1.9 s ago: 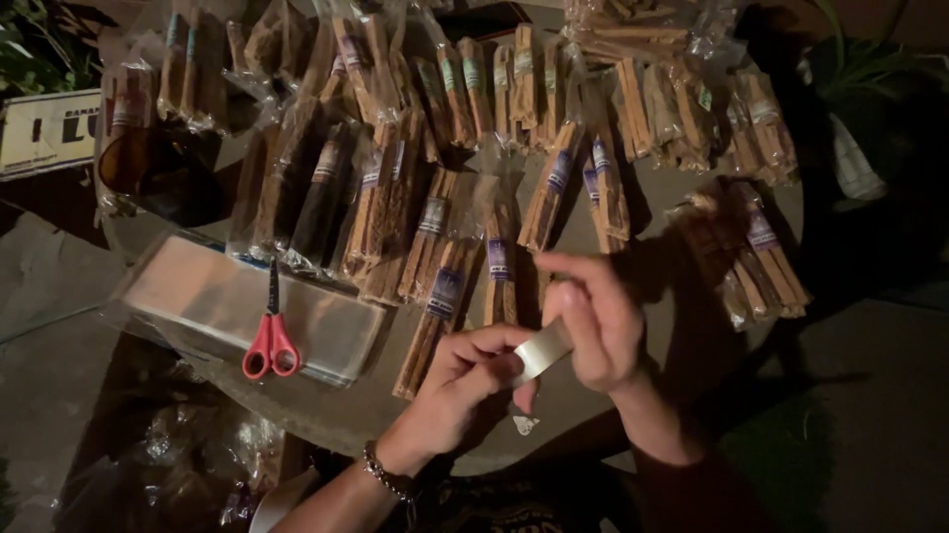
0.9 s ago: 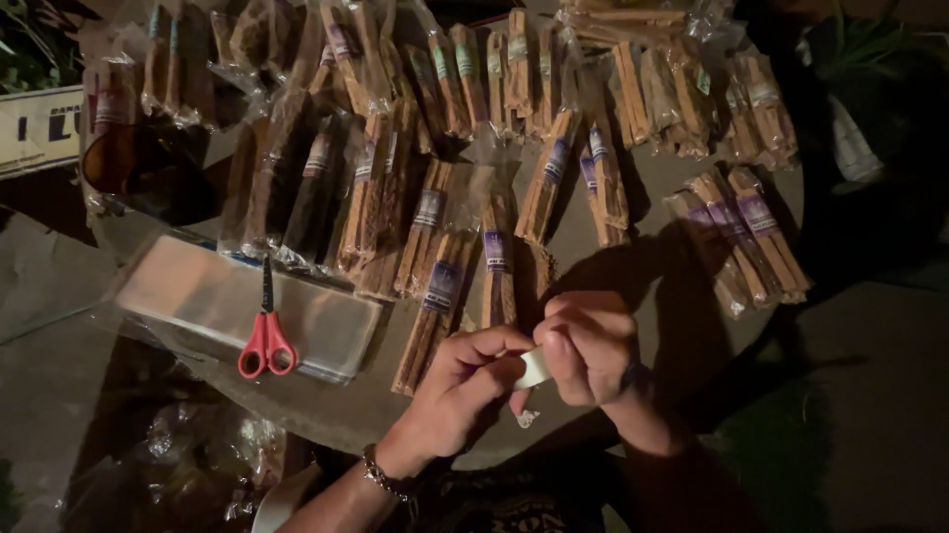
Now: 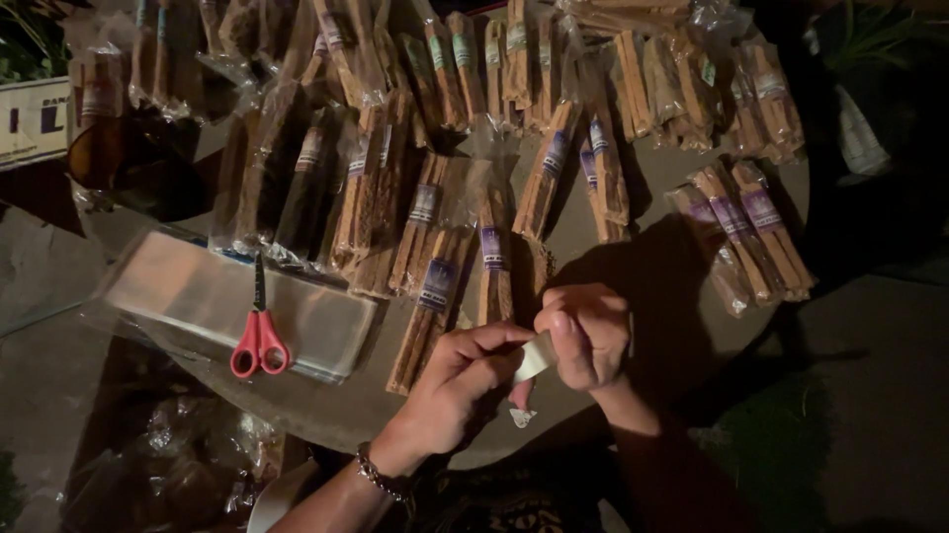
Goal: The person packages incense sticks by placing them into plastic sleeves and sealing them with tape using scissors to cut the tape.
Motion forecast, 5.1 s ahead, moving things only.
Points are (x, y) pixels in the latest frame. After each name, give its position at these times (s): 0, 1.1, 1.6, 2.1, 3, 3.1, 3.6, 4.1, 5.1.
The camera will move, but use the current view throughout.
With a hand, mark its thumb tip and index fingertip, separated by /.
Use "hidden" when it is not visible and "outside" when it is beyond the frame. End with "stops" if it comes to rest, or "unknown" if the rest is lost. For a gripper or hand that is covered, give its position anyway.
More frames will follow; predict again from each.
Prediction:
roll of clear tape: (534, 358) (511, 338) (509, 335) (483, 316) (491, 333) (496, 340) (511, 351) (489, 417) (433, 508)
left hand: (521, 354)/(546, 369) (529, 384)/(506, 383) (522, 387)/(499, 396) (529, 361)/(513, 353) (545, 377)/(533, 354) (557, 383)/(538, 362) (500, 343)/(490, 302) (501, 376)/(522, 361) (453, 444)/(489, 375)
right hand: (553, 317)/(542, 335) (554, 365)/(543, 369) (564, 351)/(531, 343) (541, 339)/(538, 324) (549, 340)/(543, 330) (564, 332)/(550, 332) (578, 320)/(567, 329) (596, 305)/(588, 312) (466, 336)/(473, 348)

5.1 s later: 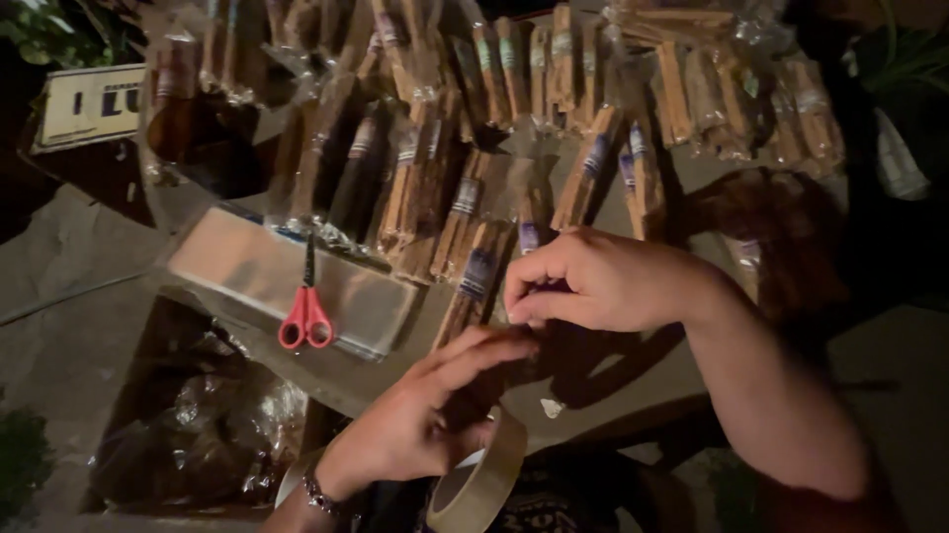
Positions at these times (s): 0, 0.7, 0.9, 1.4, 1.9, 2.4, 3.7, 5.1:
roll of clear tape: (477, 474) (320, 510) (306, 452) (390, 377) (418, 383) (432, 378) (478, 397) (472, 414)
red-handled scissors: (307, 302) (299, 295) (373, 313) (459, 358) (565, 413) (670, 59) (589, 329) (585, 343)
left hand: (496, 417)/(536, 352) (292, 473)/(299, 366) (284, 412)/(270, 310) (326, 357)/(377, 235) (411, 356)/(431, 258) (431, 336)/(436, 240) (465, 345)/(522, 287) (460, 358)/(508, 285)
right hand: (512, 316)/(517, 329) (305, 336)/(298, 274) (372, 348)/(380, 343) (620, 509)/outside (565, 438)/(548, 405) (745, 85)/(618, 57) (628, 370)/(590, 349) (602, 362)/(593, 361)

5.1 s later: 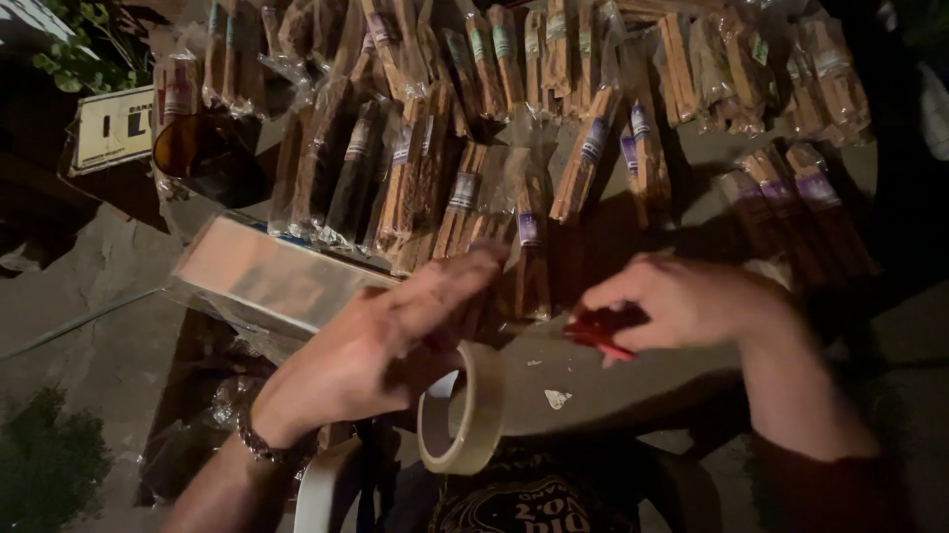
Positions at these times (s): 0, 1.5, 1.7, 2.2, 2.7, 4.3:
roll of clear tape: (461, 409) (555, 441) (558, 440) (546, 432) (518, 449) (695, 431)
red-handled scissors: (581, 333) (645, 428) (647, 424) (628, 441) (574, 481) hidden
left hand: (451, 354)/(490, 279) (314, 435)/(309, 418) (321, 432)/(310, 424) (377, 452)/(330, 452) (495, 458)/(502, 427) (678, 415)/(697, 396)
right hand: (601, 352)/(593, 351) (622, 449)/(599, 399) (627, 427)/(600, 396) (572, 483)/(585, 401) (531, 482)/(555, 424) unknown

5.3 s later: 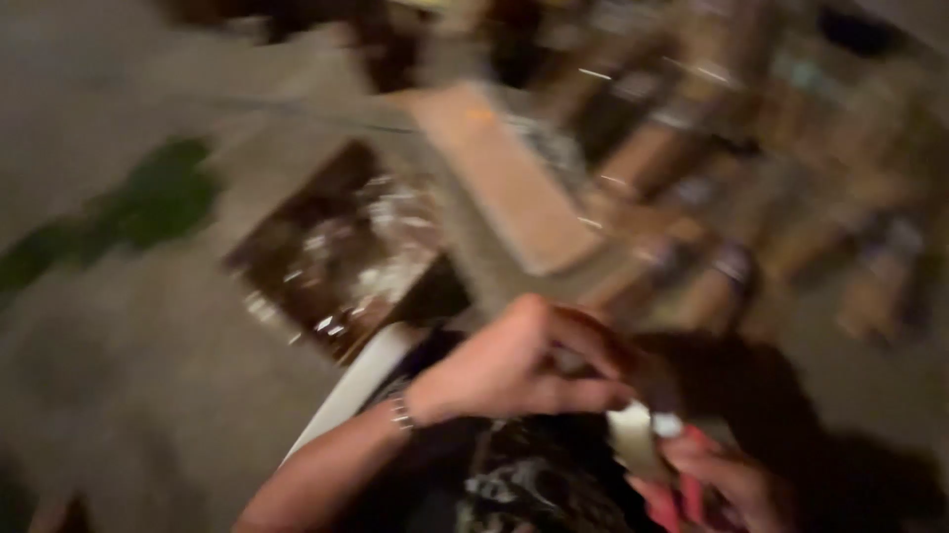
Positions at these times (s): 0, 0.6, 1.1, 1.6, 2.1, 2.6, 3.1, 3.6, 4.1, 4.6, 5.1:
roll of clear tape: (641, 422) (563, 397) (564, 376) (568, 363) (558, 372) (563, 382) (568, 368) (566, 368) (568, 352) (543, 348) (473, 314)
red-handled scissors: (682, 500) (598, 478) (590, 463) (579, 455) (582, 460) (595, 472) (591, 462) (591, 456) (575, 442) (594, 428) (646, 290)
left hand: (629, 400)/(629, 387) (542, 392)/(554, 363) (526, 389)/(538, 367) (524, 376)/(520, 394) (539, 379)/(544, 346) (520, 359)/(533, 352) (534, 368)/(543, 352) (542, 381)/(538, 341) (514, 351)/(507, 352) (537, 377)/(542, 363) (470, 352)/(487, 357)
right hand: (674, 454)/(700, 521) (555, 466)/(586, 440) (549, 446)/(579, 422) (553, 435)/(572, 412) (544, 442)/(573, 417) (557, 453)/(585, 431) (558, 441)/(584, 419) (558, 438)/(583, 411) (559, 417)/(564, 397) (544, 415)/(586, 375) (645, 304)/(645, 268)

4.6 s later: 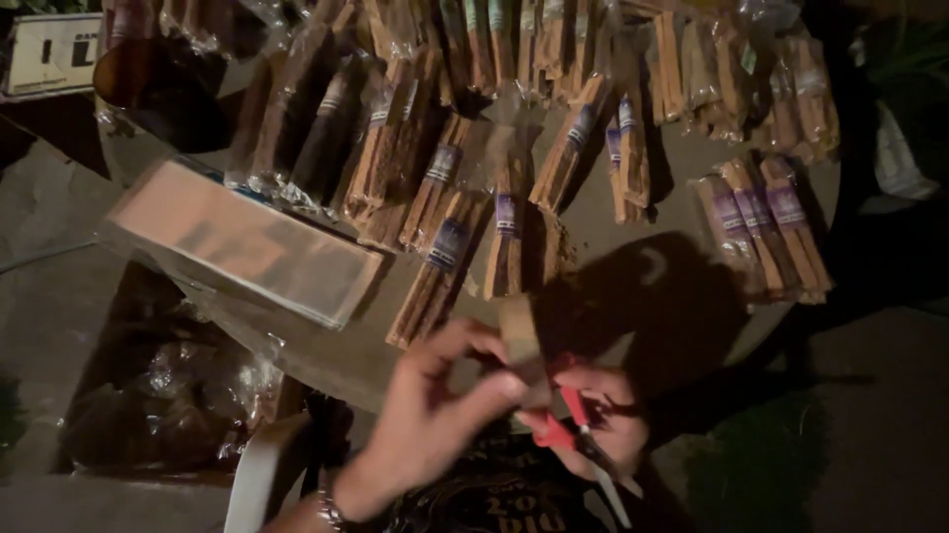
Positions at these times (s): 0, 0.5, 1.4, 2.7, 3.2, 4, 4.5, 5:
roll of clear tape: (522, 352) (451, 319) (476, 344) (490, 366) (510, 385) (508, 391) (507, 383) (511, 377)
red-handled scissors: (575, 429) (622, 291) (644, 263) stops
left hand: (517, 380)/(522, 366) (449, 358)/(467, 362) (496, 407)/(504, 383) (505, 424)/(504, 413) (503, 449)/(522, 422) (472, 394)/(476, 392) (475, 396)/(491, 385) (461, 368)/(452, 389)
right hand: (526, 421)/(566, 378) (620, 306)/(618, 270) (511, 371)/(510, 321) (535, 345)/(523, 329) (480, 454)/(519, 322) (470, 464)/(514, 333) (473, 457)/(500, 334) (471, 439)/(493, 319)

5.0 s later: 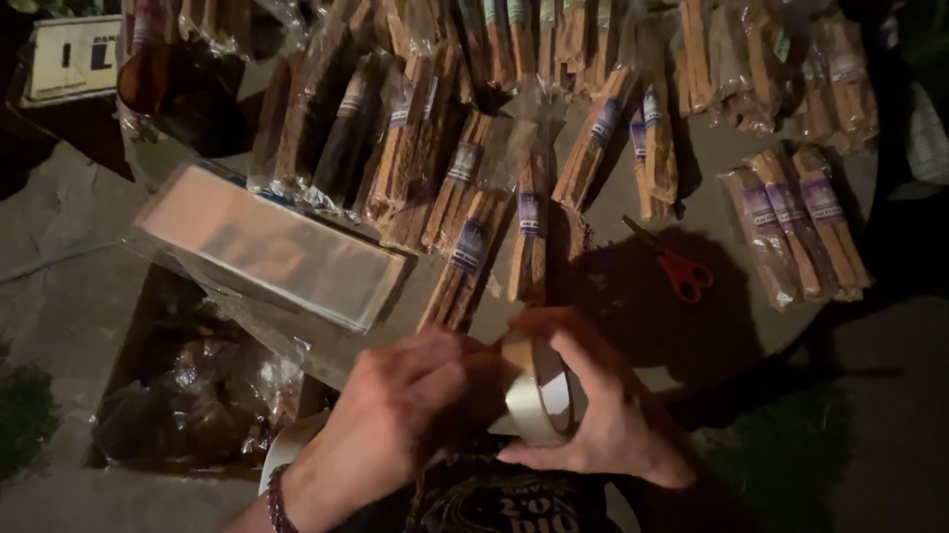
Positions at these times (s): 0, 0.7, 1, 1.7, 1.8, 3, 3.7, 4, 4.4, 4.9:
roll of clear tape: (538, 388) (539, 376) (527, 374) (481, 339) (482, 340) (465, 352) (459, 336) (452, 336) (452, 338) (496, 361)
left hand: (488, 381)/(479, 402) (510, 423)/(509, 410) (482, 404)/(478, 430) (496, 395)/(507, 365) (506, 401)/(505, 369) (508, 410)/(508, 380) (503, 378)/(501, 369) (500, 371)/(495, 355) (493, 381)/(492, 376) (494, 412)/(507, 403)
right hand: (498, 450)/(518, 328) (500, 449)/(529, 313) (489, 433)/(508, 315) (503, 450)/(529, 299) (503, 390)/(509, 320) (514, 378)/(512, 342) (509, 351)/(510, 336) (505, 347)/(507, 332) (507, 332)/(509, 325) (496, 500)/(519, 289)

